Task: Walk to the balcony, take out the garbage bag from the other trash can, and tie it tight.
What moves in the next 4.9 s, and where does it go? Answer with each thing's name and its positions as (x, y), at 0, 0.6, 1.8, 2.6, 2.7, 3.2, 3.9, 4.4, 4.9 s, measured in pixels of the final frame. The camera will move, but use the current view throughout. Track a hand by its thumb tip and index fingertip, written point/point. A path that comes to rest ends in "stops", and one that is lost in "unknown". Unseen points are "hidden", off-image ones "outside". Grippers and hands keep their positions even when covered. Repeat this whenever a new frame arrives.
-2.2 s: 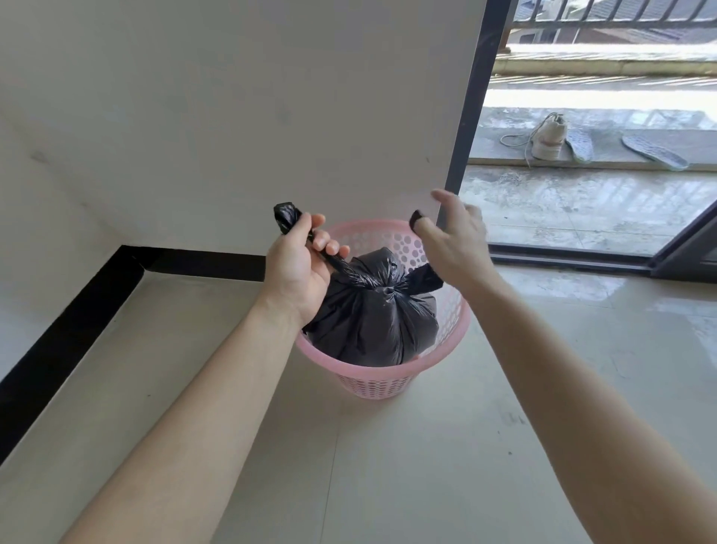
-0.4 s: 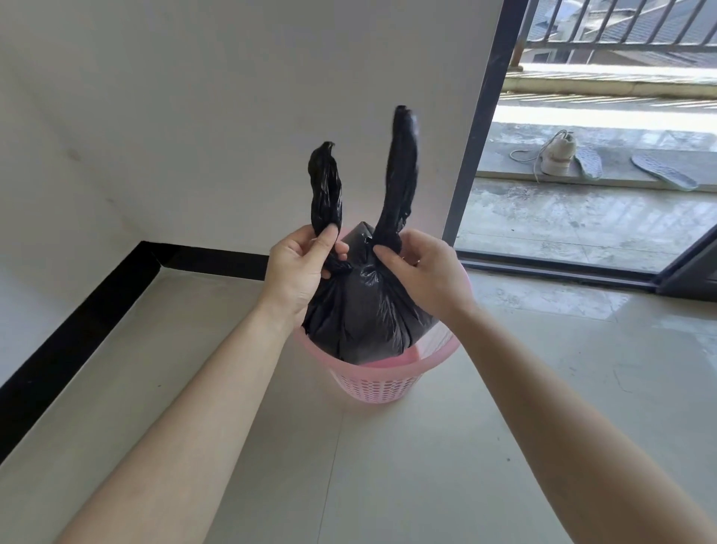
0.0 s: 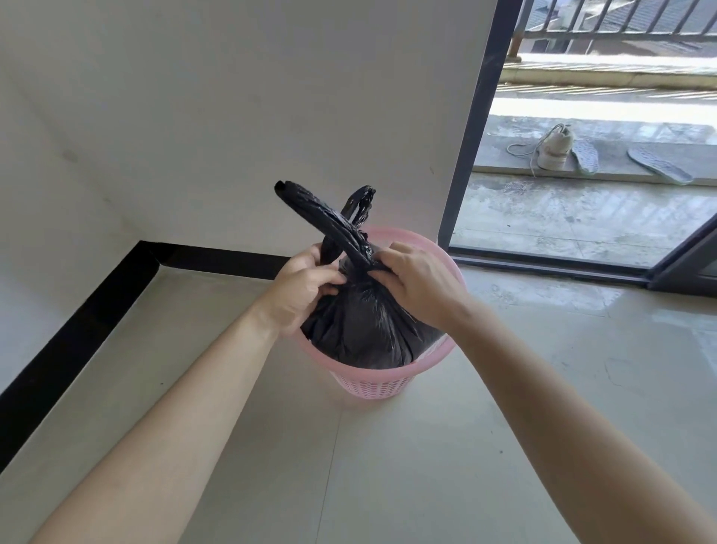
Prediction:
left hand: (346, 273)/(347, 261) (362, 237)/(365, 245) (355, 247)/(363, 250) (344, 282)/(309, 262) (343, 283)/(312, 263) (328, 267)/(314, 258) (342, 288)/(329, 278) (345, 293)/(345, 286) (331, 290)/(331, 286)
right hand: (373, 268)/(377, 264) (369, 262)/(366, 267) (405, 209)/(399, 236) (367, 257)/(352, 242) (361, 262)/(348, 255) (353, 270)/(352, 273) (348, 307)/(358, 300) (363, 289)/(354, 268) (402, 276)/(407, 279)

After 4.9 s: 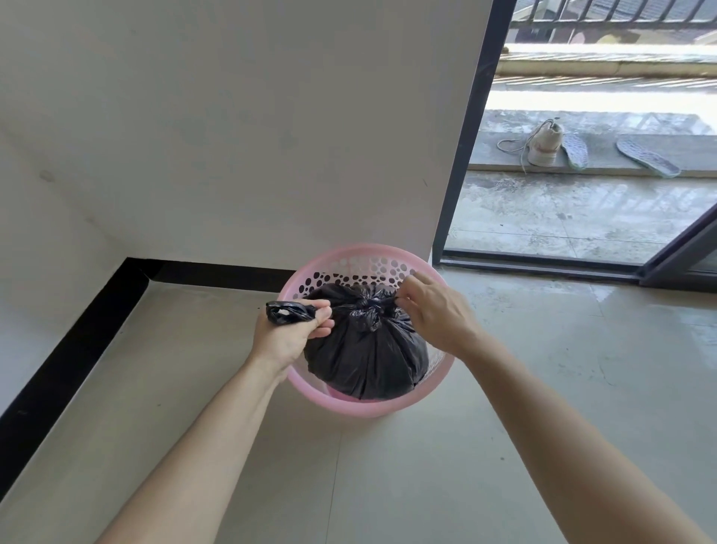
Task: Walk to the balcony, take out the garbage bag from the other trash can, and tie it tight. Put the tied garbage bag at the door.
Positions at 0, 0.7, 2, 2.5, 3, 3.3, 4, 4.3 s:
filled black garbage bag: (366, 345) (362, 325) hidden hidden hidden hidden hidden hidden
left hand: (327, 311)/(327, 307) (356, 320)/(344, 269) unknown
right hand: (399, 293)/(404, 297) (388, 280)/(389, 278) unknown

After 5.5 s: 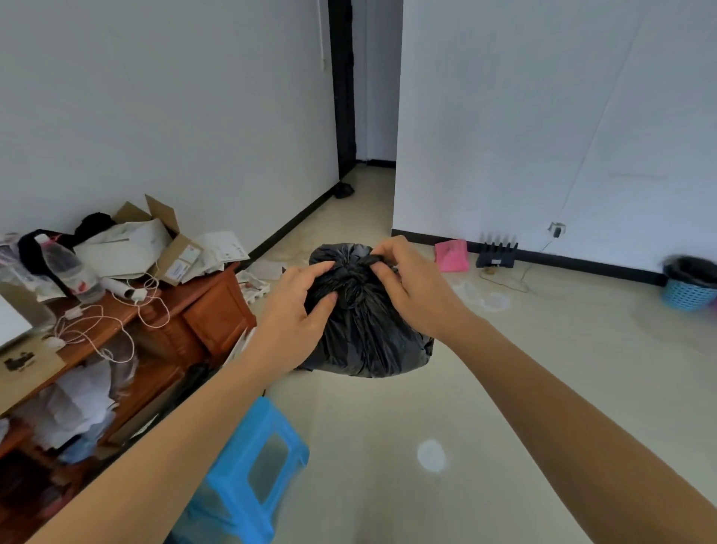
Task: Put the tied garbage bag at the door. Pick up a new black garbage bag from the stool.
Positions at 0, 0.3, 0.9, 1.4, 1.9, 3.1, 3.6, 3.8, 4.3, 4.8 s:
filled black garbage bag: (361, 314) (372, 212) (361, 148) (335, 131) (345, 121) (342, 135) (339, 178) (337, 192) stops
left hand: (334, 292)/(334, 261) (356, 184)/(358, 166) (353, 126)/(355, 117) (327, 112)/(329, 106) (340, 105)/(341, 100) (336, 123)/(336, 124) (334, 166)/(334, 167) (332, 180)/(332, 181) (329, 159)/(326, 159) (313, 113)/(308, 109)
right hand: (374, 263)/(370, 258) (381, 167)/(379, 164) (368, 117)/(366, 117) (339, 108)/(338, 108) (348, 106)/(350, 106) (344, 120)/(346, 120) (342, 166)/(343, 167) (340, 180)/(340, 181) (338, 160)/(338, 160) (319, 113)/(318, 108)

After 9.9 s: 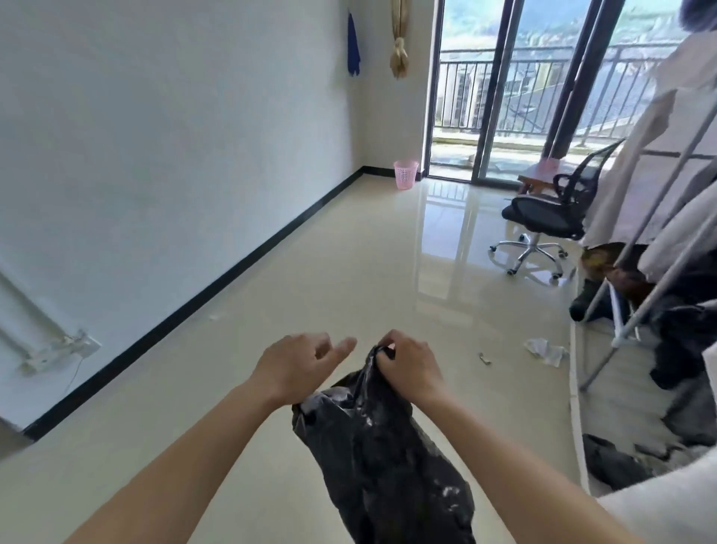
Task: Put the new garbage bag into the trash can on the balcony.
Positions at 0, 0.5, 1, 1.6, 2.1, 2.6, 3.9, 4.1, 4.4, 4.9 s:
empty black garbage bag: (383, 460) (364, 276) (360, 204) (368, 159) (391, 143) (395, 123) (409, 134) (405, 138) (404, 152) (405, 175)
left hand: (354, 342)/(322, 366) (318, 220)/(324, 219) (348, 152)/(354, 154) (354, 127)/(347, 125) (378, 116)/(379, 115) (379, 101)/(376, 102) (399, 127)/(398, 127) (395, 134)/(396, 132) (395, 146)/(397, 145) (397, 166)/(399, 164)
right hand: (381, 352)/(377, 347) (354, 224)/(368, 214) (401, 186)/(405, 193) (389, 131)/(392, 132) (409, 121)/(408, 117) (413, 104)/(414, 106) (420, 128)/(420, 127) (414, 134)/(413, 133) (410, 147)/(407, 146) (408, 170)/(408, 171)

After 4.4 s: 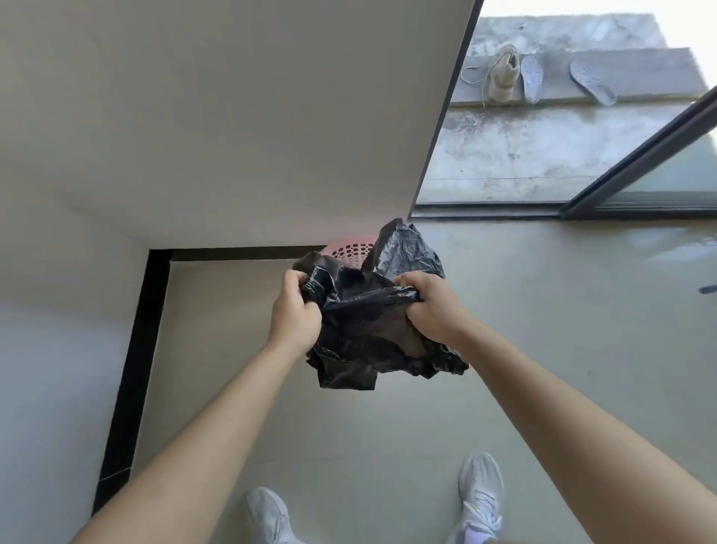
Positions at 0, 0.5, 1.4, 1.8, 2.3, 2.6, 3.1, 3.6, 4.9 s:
empty black garbage bag: (372, 314) (368, 313) (371, 331) (348, 308) (369, 327) (370, 323) (364, 332) (361, 299) (358, 303)
pink perforated trash can: (358, 280) (358, 280) (358, 280) (335, 295) (375, 308) (375, 309) (368, 315) (376, 319) (344, 303)
left hand: (302, 307)/(310, 283) (328, 310)/(330, 287) (315, 331)/(324, 331) (288, 316)/(293, 304) (309, 309)/(315, 301) (332, 321)/(319, 314) (324, 293)/(325, 290) (322, 269)/(315, 278) (302, 281)/(298, 286)
right hand: (413, 305)/(391, 297) (382, 306)/(378, 301) (383, 303)/(372, 297) (371, 294)/(374, 293) (395, 291)/(395, 286) (445, 273)/(432, 263) (390, 284)/(386, 279) (385, 248)/(406, 257) (398, 293)/(392, 288)

